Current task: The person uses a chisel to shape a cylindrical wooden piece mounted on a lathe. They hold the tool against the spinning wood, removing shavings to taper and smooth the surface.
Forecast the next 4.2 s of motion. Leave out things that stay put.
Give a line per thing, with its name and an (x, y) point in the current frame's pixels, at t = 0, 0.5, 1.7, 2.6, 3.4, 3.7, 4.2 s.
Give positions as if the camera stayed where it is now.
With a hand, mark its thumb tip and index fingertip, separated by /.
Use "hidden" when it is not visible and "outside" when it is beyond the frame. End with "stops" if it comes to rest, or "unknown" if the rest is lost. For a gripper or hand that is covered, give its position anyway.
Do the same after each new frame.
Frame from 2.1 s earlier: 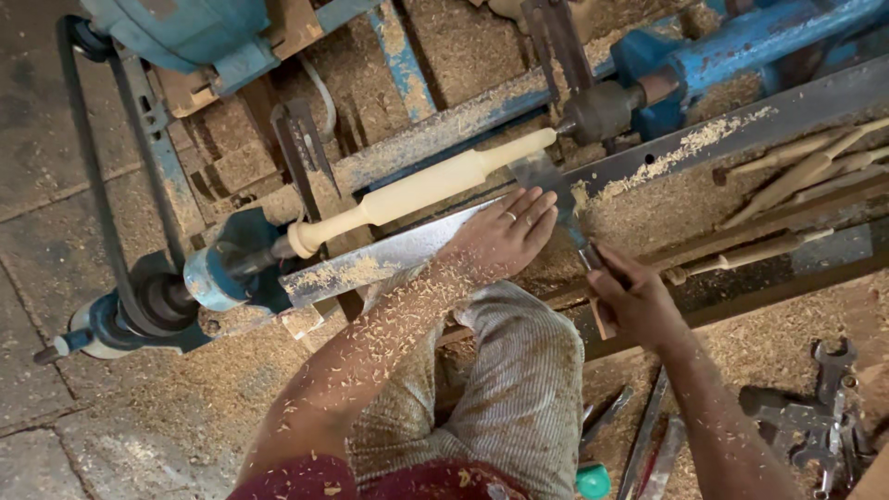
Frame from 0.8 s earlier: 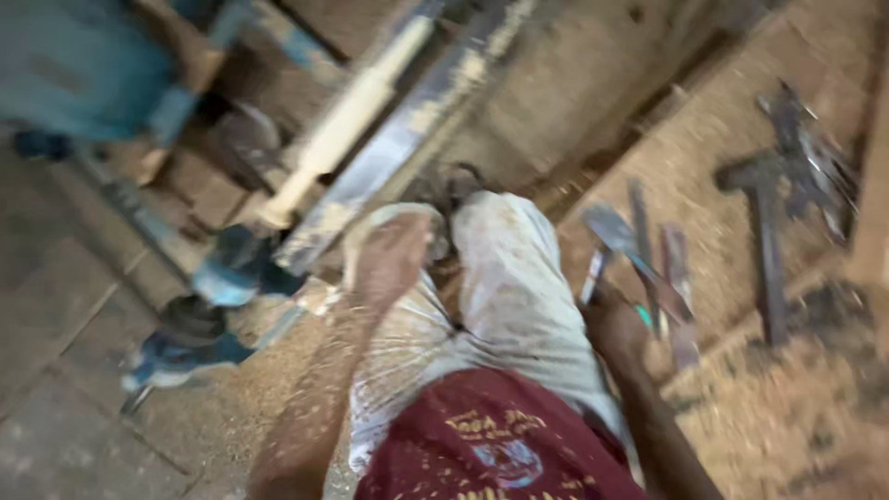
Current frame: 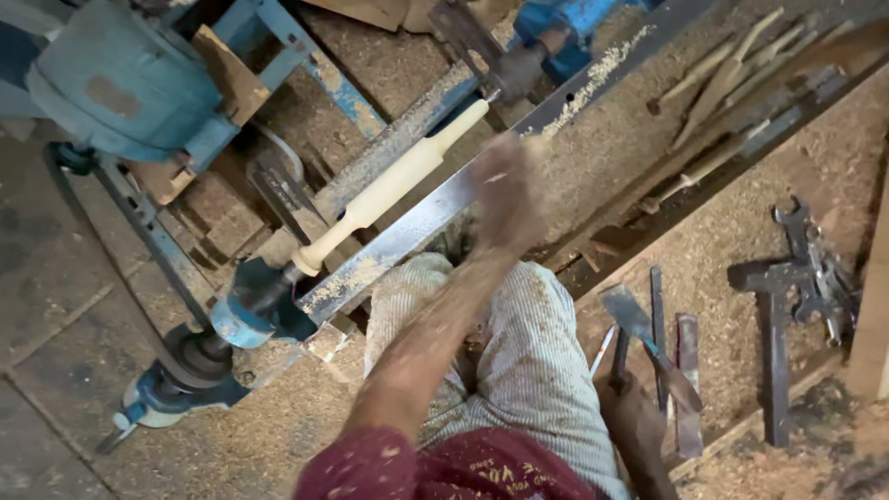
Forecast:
narrow dark metal chisel: (620, 361) (588, 258) (529, 176) (535, 187) (527, 201) (517, 202) (529, 187)
left hand: (552, 195)/(536, 148) (534, 242)/(546, 207) (495, 211)/(502, 171) (486, 209)/(497, 168) (488, 206)/(499, 164) stops
right hand: (607, 383)/(616, 381) (603, 309)/(592, 311) (570, 213)/(547, 193) (568, 215)/(546, 195) (546, 235)/(533, 209) (534, 242)/(529, 213) (558, 223)/(539, 197)

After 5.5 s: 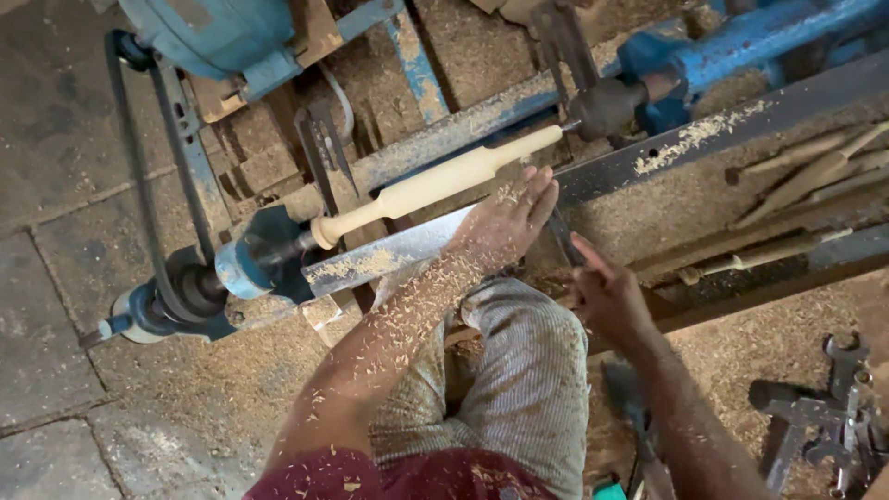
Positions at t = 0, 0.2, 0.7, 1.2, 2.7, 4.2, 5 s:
narrow dark metal chisel: (563, 236) (566, 236) (565, 231) (570, 217) (462, 290) (463, 289) (502, 290)
left hand: (533, 224)/(551, 186) (532, 220)/(549, 185) (544, 224)/(541, 185) (555, 232)/(539, 181) (434, 265)/(446, 230) (447, 257)/(443, 239) (495, 316)/(498, 310)
right hand: (577, 275)/(572, 238) (587, 273)/(577, 237) (595, 263)/(582, 233) (607, 241)/(585, 221) (457, 328)/(471, 291) (476, 319)/(476, 282) (513, 329)/(508, 312)

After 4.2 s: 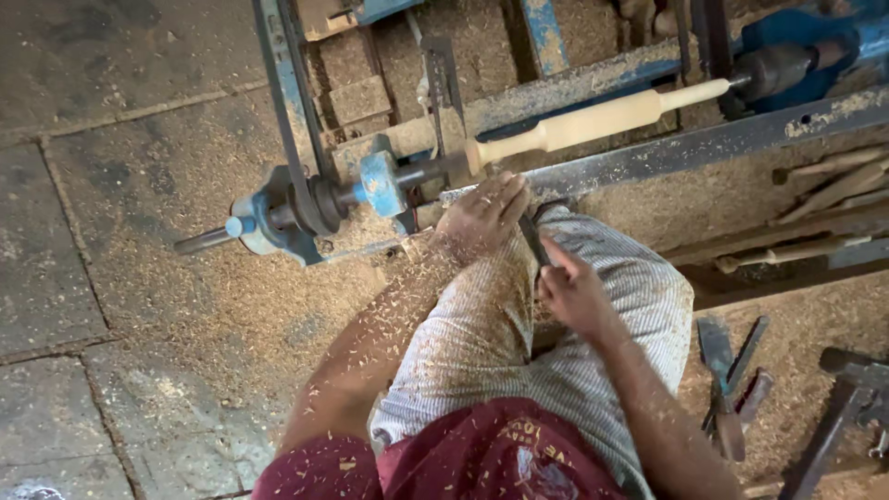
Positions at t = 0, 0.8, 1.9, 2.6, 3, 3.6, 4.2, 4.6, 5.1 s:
narrow dark metal chisel: (533, 243) (593, 238) (537, 240) (524, 250) (532, 245) (536, 243) (530, 246) (514, 253) (519, 250)
left hand: (525, 208)/(527, 189) (597, 258)/(587, 257) (518, 218)/(516, 201) (511, 211)/(513, 202) (513, 214)/(516, 200) (508, 218)/(516, 198) stops
right hand: (548, 271)/(544, 238) (596, 277)/(588, 263) (565, 279)/(555, 248) (539, 290)/(539, 261) (553, 285)/(547, 249) (564, 277)/(551, 244) (554, 284)/(548, 253) (528, 292)/(527, 262) (537, 289)/(535, 254)

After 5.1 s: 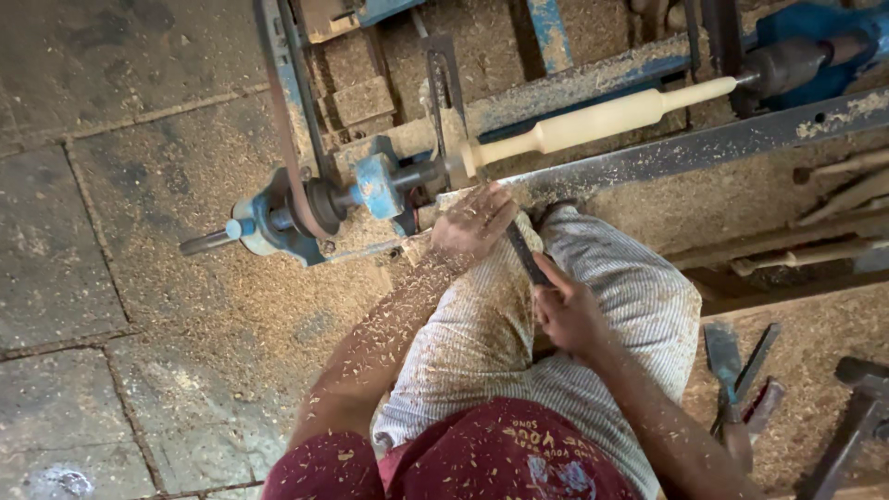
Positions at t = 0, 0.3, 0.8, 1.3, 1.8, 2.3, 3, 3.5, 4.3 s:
narrow dark metal chisel: (522, 250) (531, 242) (533, 243) (513, 256) (533, 245) (572, 231) (521, 246) (537, 242) (529, 243)
left hand: (507, 213)/(514, 200) (504, 218)/(514, 201) (502, 214)/(516, 198) (505, 219)/(516, 205) (507, 215)/(518, 199) (566, 309)/(581, 292) (517, 218)/(520, 203) (517, 220)/(523, 203) (508, 221)/(523, 202)
right hand: (539, 290)/(538, 254) (555, 280)/(549, 244) (553, 281)/(547, 248) (519, 299)/(527, 263) (550, 282)/(546, 244) (568, 294)/(567, 270) (528, 292)/(536, 257) (554, 285)/(551, 247) (543, 286)/(544, 249)

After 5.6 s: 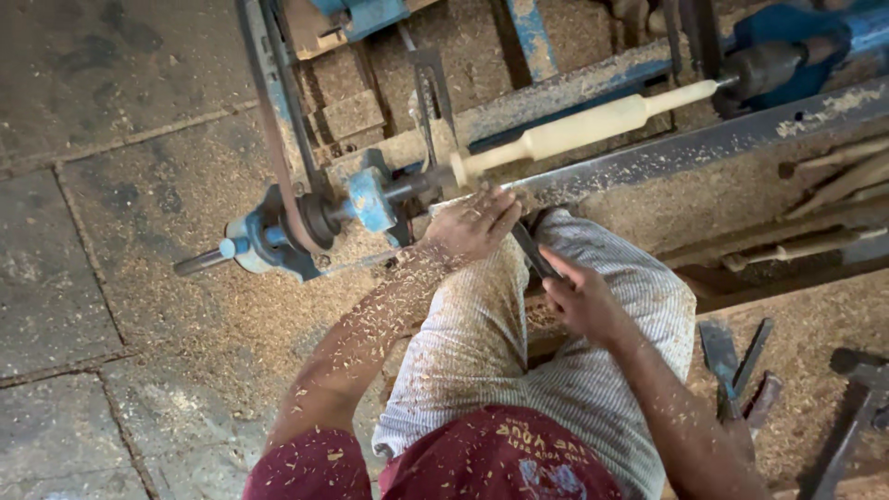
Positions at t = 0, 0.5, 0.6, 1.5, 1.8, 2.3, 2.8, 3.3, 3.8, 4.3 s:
wide flat chisel with wooden handle: (728, 387) (728, 387) (728, 387) (728, 387) (728, 387) (728, 387) (728, 387) (728, 387) (752, 456) (550, 276)
narrow dark metal chisel: (529, 246) (525, 247) (520, 247) (536, 248) (523, 251) (532, 248) (562, 260) (645, 374) hidden hidden
left hand: (498, 227)/(513, 204) (503, 221)/(528, 200) (505, 222)/(530, 199) (517, 215)/(523, 196) (507, 224)/(527, 199) (509, 217)/(522, 198) (529, 218)/(531, 195) (570, 210)/(570, 189) (548, 288)/(556, 255) (498, 254)/(515, 232)
right hand: (547, 288)/(543, 250) (529, 287)/(534, 255) (520, 289)/(528, 257) (544, 288)/(539, 258) (528, 289)/(535, 259) (544, 285)/(548, 252) (586, 292)/(583, 262) (641, 418)/(651, 401) (729, 458)/(751, 443) (574, 295)/(533, 292)

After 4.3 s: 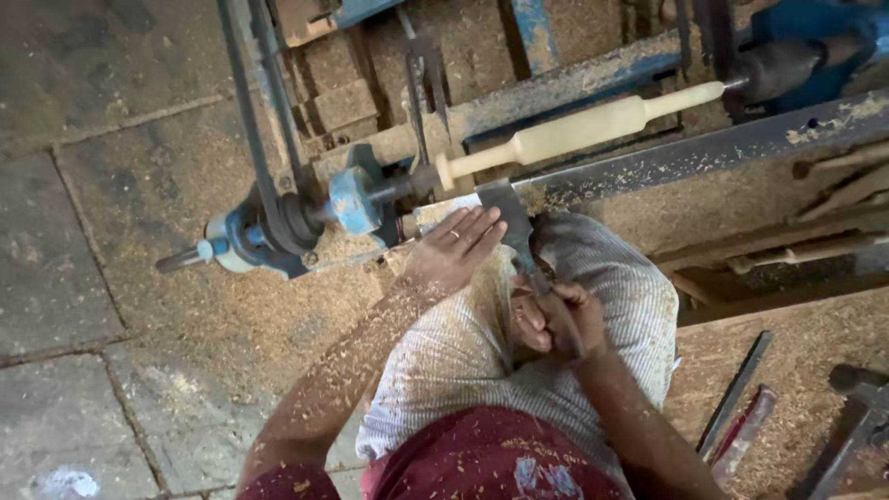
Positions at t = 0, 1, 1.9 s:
wide flat chisel with wooden handle: (531, 269) (537, 249) (533, 261)
left hand: (479, 244)/(497, 222) (497, 233)/(503, 207) (498, 219)/(500, 212)
right hand: (552, 291)/(512, 284) (546, 285)/(552, 249) (536, 291)/(545, 253)

